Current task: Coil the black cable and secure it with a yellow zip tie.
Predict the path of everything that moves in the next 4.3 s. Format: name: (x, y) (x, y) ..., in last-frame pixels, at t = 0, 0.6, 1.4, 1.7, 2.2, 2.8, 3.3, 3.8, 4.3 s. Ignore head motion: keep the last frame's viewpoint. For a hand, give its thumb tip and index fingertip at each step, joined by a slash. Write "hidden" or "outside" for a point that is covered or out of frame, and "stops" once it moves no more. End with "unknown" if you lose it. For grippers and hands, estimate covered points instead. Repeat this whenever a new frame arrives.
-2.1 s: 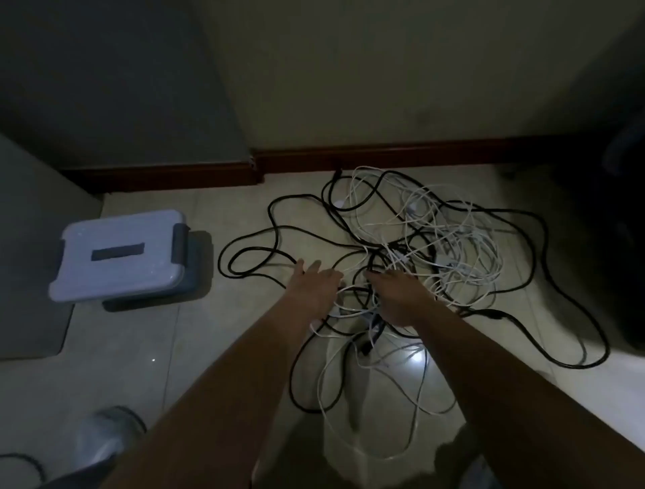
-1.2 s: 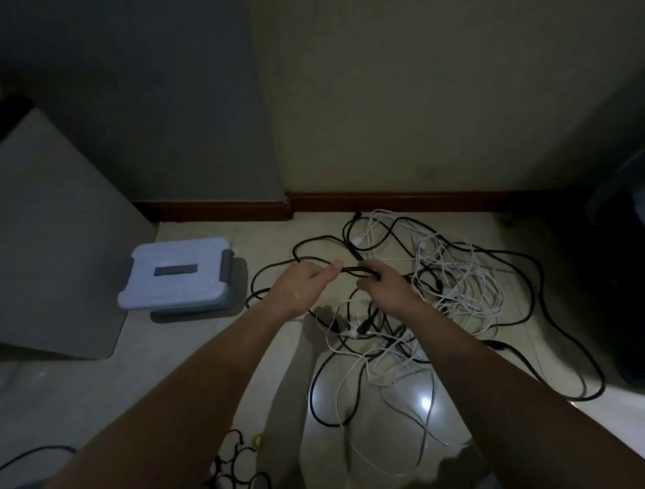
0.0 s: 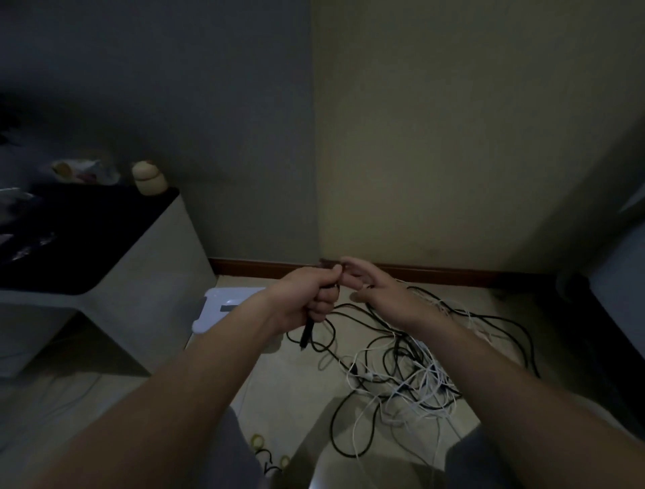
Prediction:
thick black cable: (328, 292) (346, 248) (318, 260) (306, 272) (308, 303) (339, 277) (310, 264) (301, 283) (303, 289)
left hand: (338, 265)/(359, 284) (333, 249)/(345, 272) (263, 224)/(288, 219) (253, 222)/(279, 217) (306, 245)/(322, 254) (347, 263)/(360, 292) (303, 232)/(312, 247) (286, 233)/(304, 241) (302, 237)/(317, 254)
right hand: (352, 299)/(337, 264) (366, 245)/(366, 267) (348, 286)/(350, 298) (336, 296)/(333, 301) (326, 304)/(306, 301) (350, 259)/(378, 264) (358, 283)/(349, 289) (328, 322)/(311, 307) (327, 320)/(310, 315)

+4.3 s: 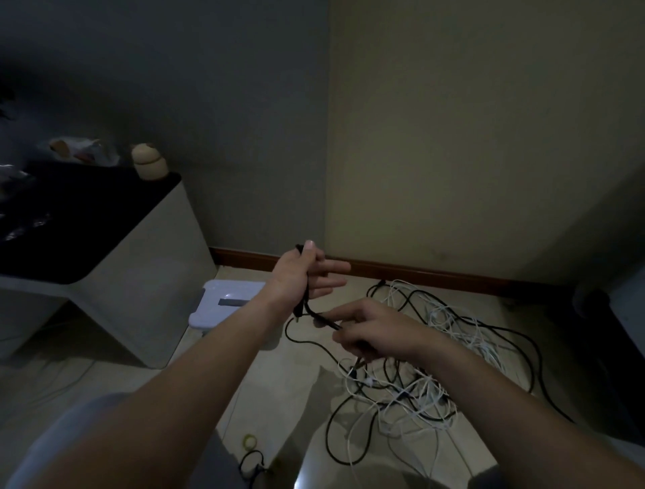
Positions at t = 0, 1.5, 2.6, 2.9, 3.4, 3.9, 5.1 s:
thick black cable: (307, 297) (338, 296) (329, 307) (336, 303) (344, 307) (338, 294) (321, 284)
left hand: (309, 239)/(325, 259) (347, 261)/(350, 274) (351, 279)/(362, 304) (356, 265)/(369, 308) (363, 276)/(367, 299) (351, 255)/(357, 272) (339, 263)/(338, 280)
right hand: (332, 334)/(314, 326) (368, 274)/(372, 285) (340, 307)/(338, 303) (349, 291)/(381, 280) (369, 275)/(382, 284) (369, 278)/(366, 300) (333, 312)/(321, 308)

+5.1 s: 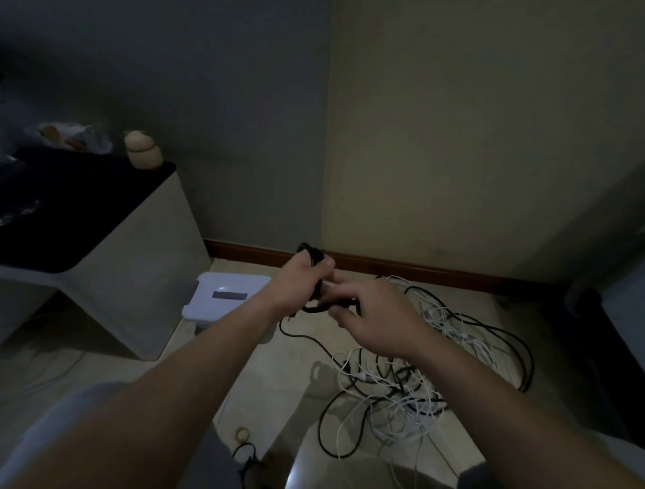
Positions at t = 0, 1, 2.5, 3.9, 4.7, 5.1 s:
thick black cable: (316, 277) (348, 289) (338, 296) (310, 248) (324, 281) (335, 304)
left hand: (335, 257)/(334, 274) (352, 254)/(357, 271) (356, 267)/(358, 303) (295, 213)/(310, 220) (341, 255)/(347, 283) (362, 269)/(363, 305)
right hand: (328, 306)/(316, 302) (375, 259)/(378, 288) (336, 304)/(365, 290) (370, 298)/(362, 301) (344, 303)/(341, 294) (357, 288)/(404, 274)

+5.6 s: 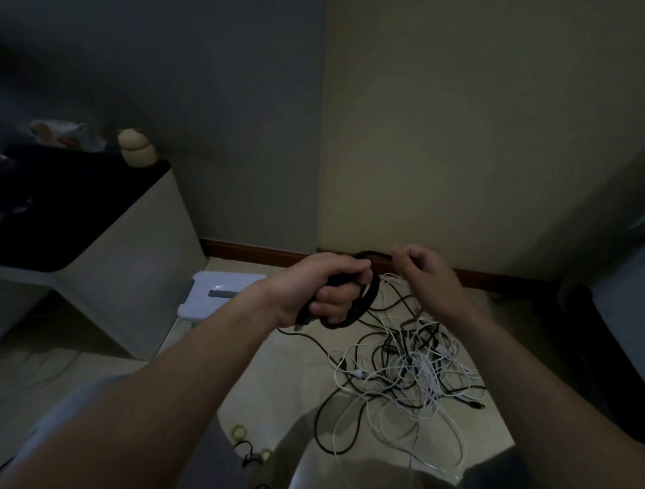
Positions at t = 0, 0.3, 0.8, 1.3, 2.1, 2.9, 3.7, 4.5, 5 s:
thick black cable: (351, 289) (330, 255) (294, 244) (280, 238) (332, 291) (341, 277) (292, 257) (320, 280) (342, 296)
left hand: (369, 264)/(363, 282) (325, 219)/(336, 238) (273, 201)/(290, 214) (258, 197)/(278, 209) (357, 258)/(350, 294) (343, 245)/(348, 258) (276, 206)/(285, 223) (337, 245)/(334, 273) (358, 291)/(352, 311)
right hand: (394, 250)/(399, 273) (393, 259)/(392, 290) (356, 283)/(338, 268) (347, 299)/(329, 287) (347, 286)/(363, 283) (376, 270)/(370, 286) (331, 317)/(321, 275) (332, 303)/(339, 294) (330, 317)/(368, 291)

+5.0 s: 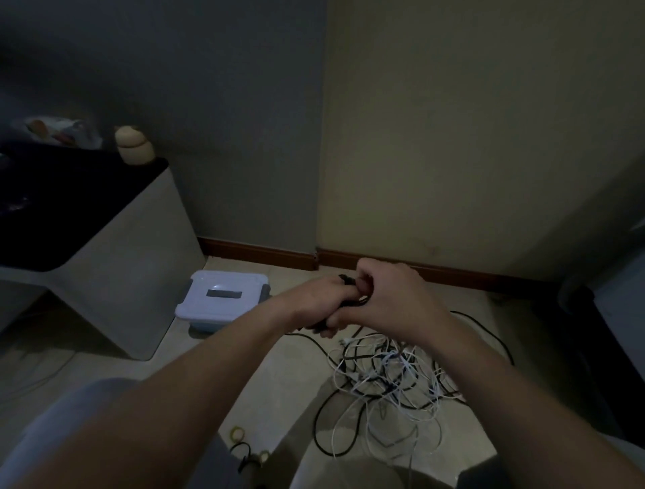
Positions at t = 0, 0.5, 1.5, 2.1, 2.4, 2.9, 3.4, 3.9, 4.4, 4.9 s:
thick black cable: (343, 298) (351, 298) (308, 231) (299, 243) (317, 246) (320, 263) (353, 292) (354, 290) (300, 234) (294, 232)
left hand: (359, 293)/(353, 313) (362, 324)/(353, 323) (296, 203)/(298, 209) (315, 219)/(319, 240) (351, 251)/(332, 257) (356, 286)/(326, 282) (362, 312)/(342, 321) (362, 280)/(348, 284) (278, 198)/(290, 211) (313, 215)/(318, 240)
right hand: (331, 320)/(369, 293) (363, 308)/(394, 300) (371, 283)/(370, 303) (345, 296)/(328, 282) (356, 309)/(344, 286) (359, 317)/(371, 325) (369, 289)/(391, 296) (379, 267)/(385, 284) (369, 295)/(365, 303) (344, 295)/(331, 293)

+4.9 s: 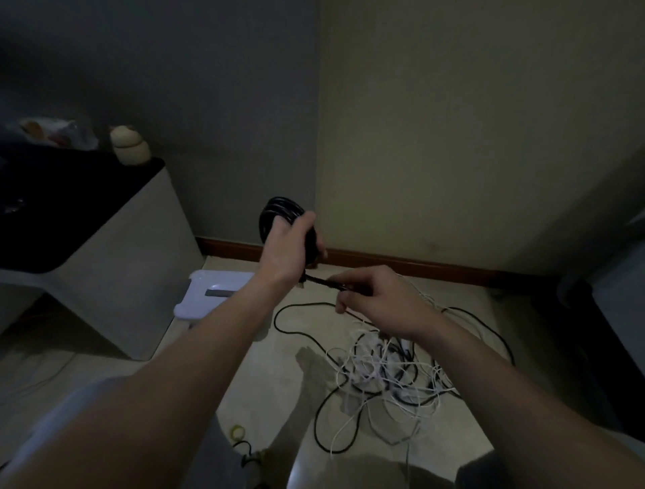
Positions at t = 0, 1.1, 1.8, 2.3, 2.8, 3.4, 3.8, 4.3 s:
thick black cable: (289, 230) (341, 294) (290, 308) (271, 348) (223, 377) (219, 365) (223, 350) (234, 288)
yellow zip tie: (237, 433) (237, 433) (237, 433) (237, 433) (237, 433) (232, 417) (228, 360) (246, 301)
left hand: (309, 213)/(313, 238) (349, 243)/(351, 305) (276, 256)/(303, 297) (279, 330)/(273, 342) (228, 375)/(221, 387) (222, 368)/(215, 375) (237, 346)/(227, 362) (256, 282)/(244, 295)
right hand: (340, 293)/(328, 291) (360, 253)/(365, 266) (319, 245)/(305, 286) (282, 295)/(278, 332) (267, 408)/(258, 406) (244, 431)/(249, 431) (240, 369)/(240, 365) (259, 298)/(254, 282)

